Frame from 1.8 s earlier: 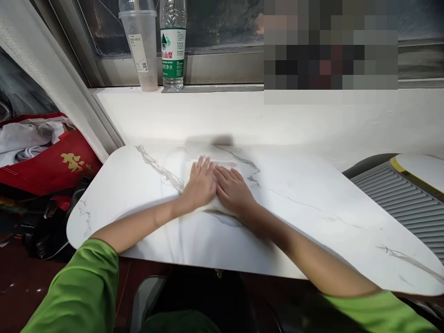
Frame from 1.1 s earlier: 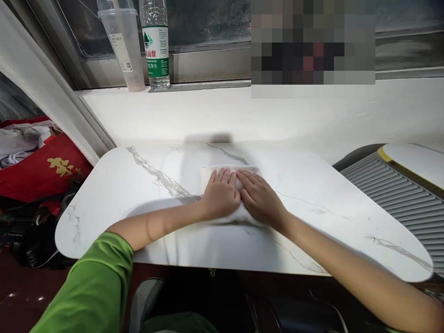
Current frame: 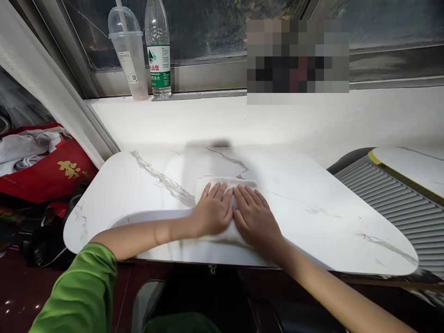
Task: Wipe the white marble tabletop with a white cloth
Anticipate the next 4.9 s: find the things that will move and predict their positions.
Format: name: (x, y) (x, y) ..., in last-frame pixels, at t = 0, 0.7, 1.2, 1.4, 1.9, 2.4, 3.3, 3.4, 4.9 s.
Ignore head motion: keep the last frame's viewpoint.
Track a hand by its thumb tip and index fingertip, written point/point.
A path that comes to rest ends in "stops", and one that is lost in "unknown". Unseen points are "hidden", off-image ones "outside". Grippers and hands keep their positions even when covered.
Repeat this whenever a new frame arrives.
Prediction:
folded white cloth: (229, 209) (198, 167) (196, 179) (192, 210) (173, 185) (175, 164) (135, 197) (139, 189) (123, 185)
left hand: (231, 206)/(231, 190) (196, 165)/(199, 157) (195, 175)/(199, 165) (193, 206)/(195, 190) (171, 178)/(176, 169) (172, 158)/(173, 152) (132, 192)/(137, 181) (137, 182)/(141, 173) (121, 179)/(127, 169)
right hand: (236, 206)/(232, 189) (201, 165)/(199, 159) (200, 175)/(200, 165) (197, 206)/(194, 190) (175, 179)/(176, 169) (176, 161)/(177, 154) (133, 196)/(138, 181) (138, 185)/(142, 175) (121, 183)/(125, 172)

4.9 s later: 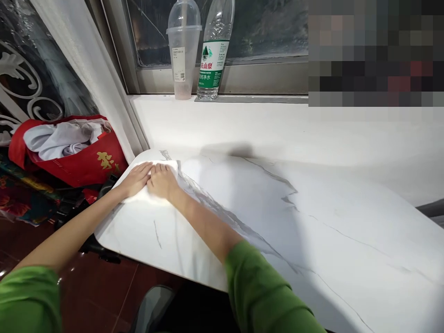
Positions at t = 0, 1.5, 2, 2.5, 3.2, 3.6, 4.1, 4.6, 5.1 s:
folded white cloth: (151, 181) (219, 175) (222, 180) (240, 248) (272, 183) (270, 190) (237, 259) (227, 178) (223, 194)
left hand: (150, 175)/(156, 166) (215, 168)/(219, 161) (218, 173)/(222, 165) (239, 238)/(239, 214) (272, 174)/(271, 165) (269, 183)/(270, 172) (239, 249)/(242, 227) (224, 174)/(229, 165) (220, 189)/(225, 178)
right hand: (150, 180)/(154, 169) (221, 171)/(217, 164) (225, 176)/(221, 167) (245, 243)/(236, 217) (276, 174)/(269, 165) (275, 183)/(270, 172) (241, 252)/(234, 222) (230, 174)/(226, 167) (226, 190)/(225, 176)

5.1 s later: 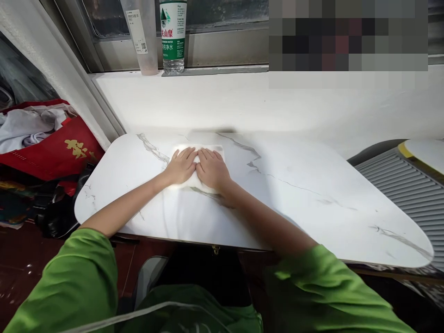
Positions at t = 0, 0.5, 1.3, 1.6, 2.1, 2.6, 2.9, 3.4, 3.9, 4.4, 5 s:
folded white cloth: (196, 167) (170, 200) (166, 163) (127, 191) (127, 165) (142, 151) (154, 169) (188, 208) (197, 151) (223, 199) (238, 161)
left hand: (193, 163)/(198, 153) (167, 193)/(171, 178) (162, 159)/(169, 150) (126, 184)/(134, 170) (125, 163)/(131, 155) (140, 147)/(145, 141) (150, 166)/(155, 156) (186, 202)/(190, 186) (194, 145)/(199, 139) (223, 192)/(223, 176) (238, 155)/(237, 145)
right hand: (199, 163)/(197, 152) (169, 193)/(171, 175) (165, 159)/(168, 148) (126, 185)/(133, 167) (124, 163)/(130, 153) (142, 146)/(144, 141) (153, 164)/(155, 154) (191, 201)/(187, 183) (199, 145)/(196, 141) (227, 192)/(221, 176) (242, 155)/(233, 147)

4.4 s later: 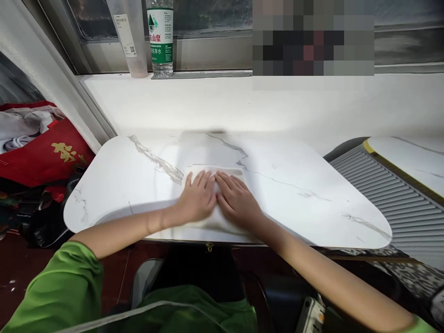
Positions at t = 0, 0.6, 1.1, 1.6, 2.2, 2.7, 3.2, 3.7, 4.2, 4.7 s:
folded white cloth: (215, 198) (228, 162) (223, 149) (230, 198) (263, 164) (232, 156) (215, 209) (200, 147) (194, 184) (171, 183)
left hand: (215, 192)/(214, 176) (228, 156)/(226, 146) (222, 143)/(223, 136) (233, 193)/(231, 176) (265, 158)/(262, 148) (233, 152)/(233, 143) (216, 202)/(216, 185) (195, 140)/(199, 136) (191, 177)/(195, 166) (171, 172)/(173, 166)
right hand: (218, 191)/(212, 176) (231, 155)/(223, 148) (225, 143)/(221, 137) (236, 192)/(228, 176) (266, 157)/(257, 149) (236, 151)/(230, 144) (218, 200)/(212, 181) (201, 142)/(197, 135) (196, 177)/(196, 164) (173, 177)/(171, 165)

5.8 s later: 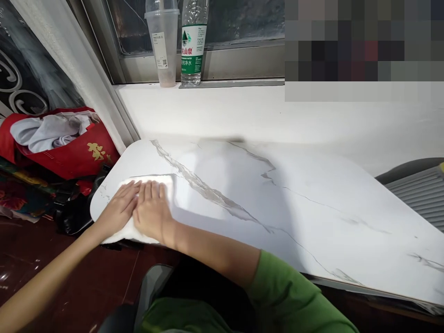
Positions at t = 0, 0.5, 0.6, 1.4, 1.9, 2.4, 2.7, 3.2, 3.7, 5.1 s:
folded white cloth: (139, 209) (140, 165) (149, 159) (181, 211) (195, 160) (206, 180) (230, 226) (249, 164) (263, 185) (250, 175)
left hand: (137, 197)/(145, 186) (138, 158)/(142, 152) (146, 153)/(150, 147) (180, 199)/(181, 186) (193, 154)/(193, 148) (206, 172)/(207, 162) (233, 221)/(233, 197) (248, 158)/(246, 147) (266, 178)/(262, 164) (252, 170)/(252, 159)
right hand: (134, 206)/(142, 184) (139, 162)/(142, 152) (148, 156)/(150, 147) (181, 205)/(178, 188) (195, 158)/(192, 150) (210, 175)/(206, 163) (235, 221)/(227, 199) (252, 157)/(244, 149) (270, 177)/(260, 166) (256, 170)/(249, 160)

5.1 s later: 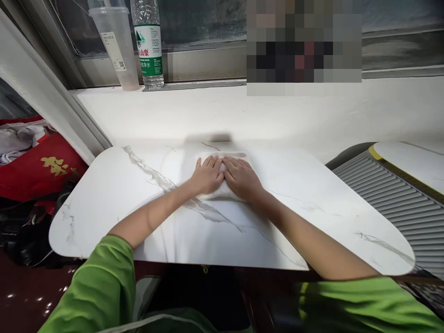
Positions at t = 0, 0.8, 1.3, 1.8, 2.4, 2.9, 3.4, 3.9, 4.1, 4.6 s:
folded white cloth: (222, 177) (199, 178) (189, 167) (174, 230) (170, 159) (150, 196) (99, 226) (134, 165) (143, 165) (167, 223)
left hand: (222, 172)/(222, 161) (197, 166)/(199, 158) (186, 160)/(189, 153) (172, 219)/(177, 203) (166, 152)/(171, 149) (148, 187)/(153, 178) (96, 216)/(107, 201) (129, 158)/(134, 154) (139, 158)/(143, 153) (163, 211)/(167, 195)
right hand: (226, 171)/(220, 162) (200, 171)/(196, 164) (191, 164)/(188, 156) (174, 226)/(172, 204) (170, 155)/(168, 150) (147, 194)/(151, 177) (93, 224)/(99, 202) (133, 160)/(130, 154) (144, 160)/(141, 154) (166, 217)/(163, 197)

